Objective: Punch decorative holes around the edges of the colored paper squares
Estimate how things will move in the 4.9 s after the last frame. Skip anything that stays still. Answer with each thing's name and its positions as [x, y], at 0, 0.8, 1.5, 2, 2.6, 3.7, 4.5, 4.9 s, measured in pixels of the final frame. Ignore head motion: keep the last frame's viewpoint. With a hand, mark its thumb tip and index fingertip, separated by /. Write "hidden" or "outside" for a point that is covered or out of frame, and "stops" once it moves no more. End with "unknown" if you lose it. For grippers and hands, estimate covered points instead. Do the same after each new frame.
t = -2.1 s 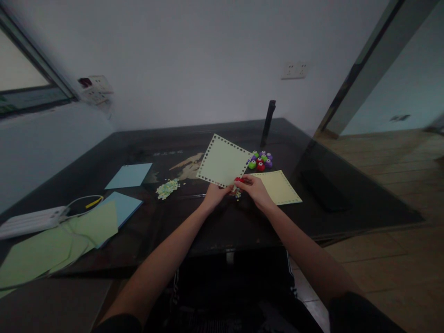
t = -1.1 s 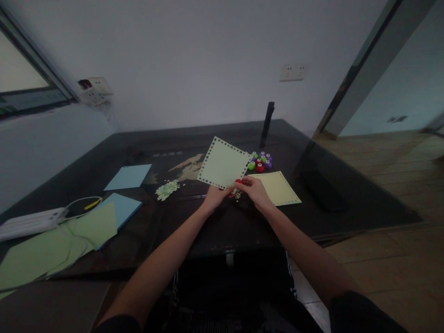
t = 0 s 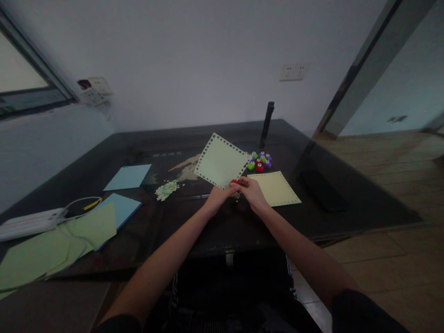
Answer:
left hand: [240, 186]/[237, 175] [238, 185]/[235, 174] [228, 181]/[228, 182] [228, 182]/[223, 171] stops

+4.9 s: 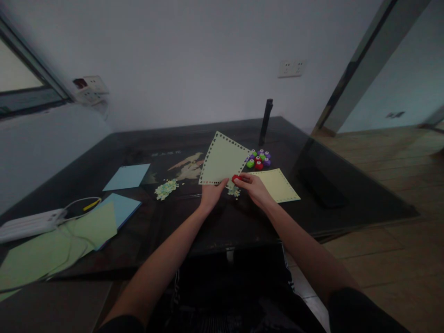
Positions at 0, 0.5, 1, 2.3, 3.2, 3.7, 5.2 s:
light green paper square with punched border: [223, 159] [216, 157] [212, 154] [214, 155] [215, 155] [214, 155] [236, 164]
small red craft punch: [236, 178] [236, 177] [243, 173] [237, 182] [238, 181] [243, 176] [274, 158]
left hand: [227, 179]/[223, 168] [223, 176]/[220, 171] [220, 173]/[217, 168] [221, 174]/[218, 169] [222, 175]/[218, 167] [221, 175]/[220, 173] [228, 178]/[229, 176]
right hand: [234, 181]/[234, 177] [235, 180]/[234, 175] [246, 167]/[238, 173] [232, 183]/[232, 184] [237, 177]/[237, 182] [246, 167]/[239, 176] [271, 152]/[269, 155]

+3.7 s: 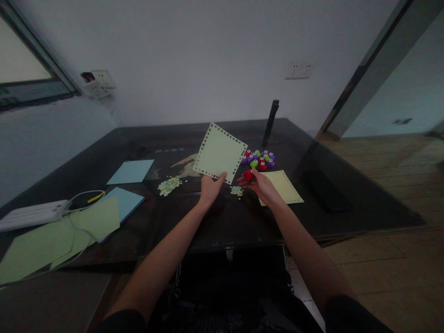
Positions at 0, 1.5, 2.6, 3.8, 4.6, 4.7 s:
light green paper square with punched border: [219, 154] [241, 164] [274, 186] stops
small red craft punch: [248, 176] [278, 159] [280, 162] stops
left hand: [226, 174]/[224, 172] [233, 178]/[233, 175] [259, 193]/[259, 187] [262, 198]/[265, 193] [263, 199]/[263, 188] [263, 199]/[263, 188]
right hand: [251, 167]/[244, 176] [276, 153]/[274, 156] [288, 182]/[289, 179] [288, 181]/[289, 180] [292, 179]/[291, 178] [292, 179]/[291, 178]

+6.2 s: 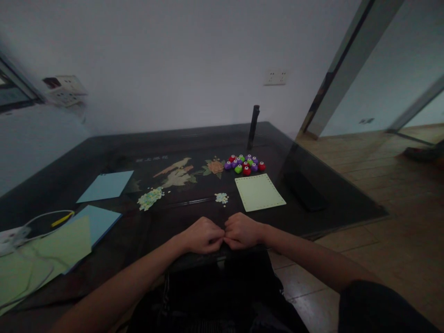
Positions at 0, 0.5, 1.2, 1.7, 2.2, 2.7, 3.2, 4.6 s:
left hand: [221, 240]/[215, 244] [224, 240]/[215, 243] [225, 237]/[214, 241] [226, 236]/[215, 240] [226, 236]/[215, 239] [226, 235]/[215, 238] [226, 234]/[215, 237] [218, 190]/[226, 194]
right hand: [224, 242]/[232, 242] [220, 250]/[228, 240] [218, 246]/[228, 238] [219, 244]/[227, 238] [218, 243]/[227, 237] [220, 240]/[228, 236] [220, 238]/[227, 234] [218, 243]/[228, 238]

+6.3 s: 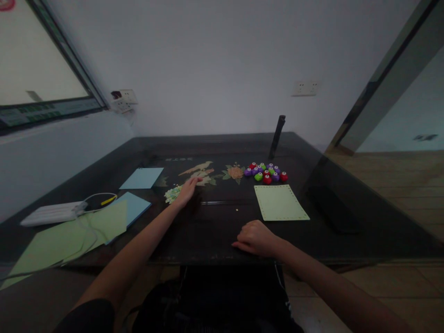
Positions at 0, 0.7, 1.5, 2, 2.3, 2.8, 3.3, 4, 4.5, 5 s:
left hand: [199, 179]/[203, 181] [248, 190]/[252, 187] [200, 184]/[205, 182] [207, 199]/[215, 195] [199, 193]/[205, 189] [176, 185]/[181, 180] [176, 189]/[179, 182] [185, 191]/[189, 185] [184, 192]/[186, 188] [181, 186]/[182, 181]

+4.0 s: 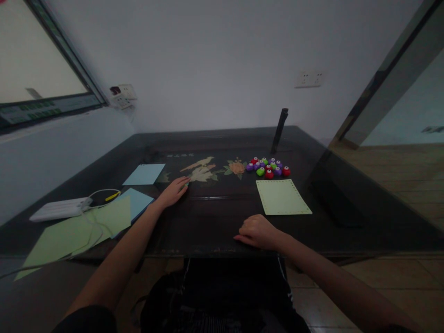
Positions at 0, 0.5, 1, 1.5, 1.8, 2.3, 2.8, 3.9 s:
light green paper square with punched border: [282, 197] [282, 197] [282, 197] [282, 197] [282, 197] [282, 197] [285, 195] [239, 196]
left hand: [187, 187]/[191, 180] [186, 187]/[188, 184] [182, 181]/[184, 176] [239, 202]/[246, 199] [280, 210]/[284, 199] [284, 211]/[288, 199] [284, 210]/[288, 199] [224, 197]/[220, 187]
right hand: [236, 238]/[247, 238] [236, 238]/[246, 238] [237, 238]/[247, 239] [289, 193]/[288, 189] [287, 179]/[285, 177] [278, 178]/[280, 179] [281, 179]/[284, 177] [253, 199]/[252, 192]

